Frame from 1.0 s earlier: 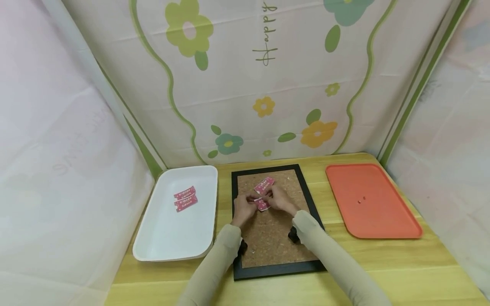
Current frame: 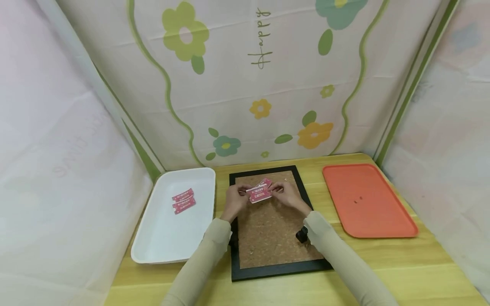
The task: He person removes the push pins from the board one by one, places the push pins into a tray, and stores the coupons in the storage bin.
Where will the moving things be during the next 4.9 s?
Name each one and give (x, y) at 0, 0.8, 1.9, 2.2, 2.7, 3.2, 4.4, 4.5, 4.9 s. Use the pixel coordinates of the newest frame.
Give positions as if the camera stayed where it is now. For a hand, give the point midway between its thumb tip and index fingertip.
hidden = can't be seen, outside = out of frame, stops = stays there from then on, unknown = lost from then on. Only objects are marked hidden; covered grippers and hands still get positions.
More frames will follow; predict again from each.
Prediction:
pink coupon: (259, 193) (233, 186) (198, 195) (194, 200) (188, 208) stops
small push pin: (272, 189) (285, 187) (319, 191) (329, 193) (343, 196) (350, 199) (354, 202) stops
left hand: (251, 192) (223, 185) (188, 196) (183, 201) (176, 208) (175, 211) (175, 210) (175, 208) (184, 196)
right hand: (271, 193) (286, 188) (322, 193) (331, 195) (343, 198) (351, 201) (355, 202) (354, 201) (343, 191)

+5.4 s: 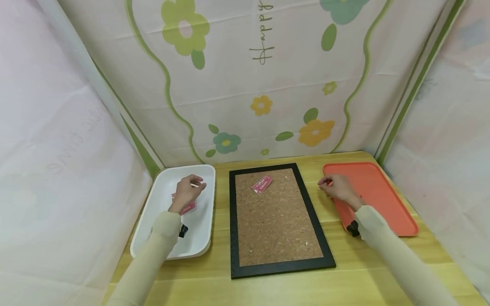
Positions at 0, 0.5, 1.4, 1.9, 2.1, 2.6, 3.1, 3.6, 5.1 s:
left hand: (202, 184) (221, 180) (243, 187) (250, 191) (251, 190) (255, 188) stops
right hand: (321, 187) (303, 188) (285, 188) (276, 181) (271, 179) (266, 178) (264, 181) (261, 183) (260, 184)

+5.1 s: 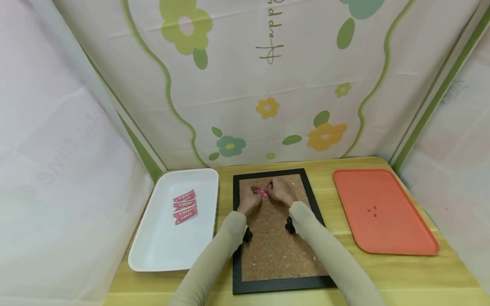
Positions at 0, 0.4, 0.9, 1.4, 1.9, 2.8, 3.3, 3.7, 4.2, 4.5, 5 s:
pink coupon: (262, 193) (263, 193) (263, 194) (266, 195) (268, 193) (263, 192) (243, 186) (229, 188) (211, 192) (202, 195) (195, 202)
small push pin: hidden hidden hidden (268, 188) (272, 184) (283, 184) (295, 186) (301, 186) (315, 190) (326, 193) (344, 197)
left hand: (261, 194) (261, 195) (261, 195) (263, 197) (265, 193) (253, 194) (234, 187) (219, 189) (201, 194) (192, 198) (184, 204)
right hand: (266, 190) (265, 191) (266, 190) (268, 189) (271, 185) (284, 186) (296, 187) (304, 188) (318, 192) (329, 194) (347, 198)

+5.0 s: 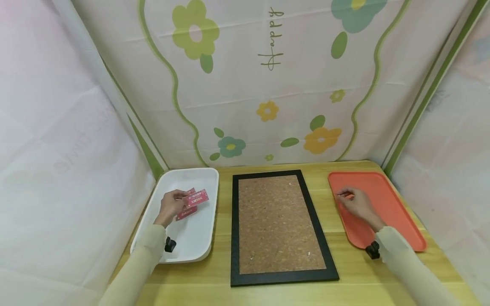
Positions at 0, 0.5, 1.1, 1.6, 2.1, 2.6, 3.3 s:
pink coupon: (196, 198) (193, 206) (190, 213) stops
small push pin: (337, 196) (346, 199) (355, 205) (356, 207) (357, 208) (357, 209) hidden
left hand: (186, 200) (183, 205) (181, 211) (180, 214) (179, 215) (179, 216) (180, 208)
right hand: (340, 197) (348, 201) (357, 207) (359, 210) (360, 211) (360, 212) (356, 204)

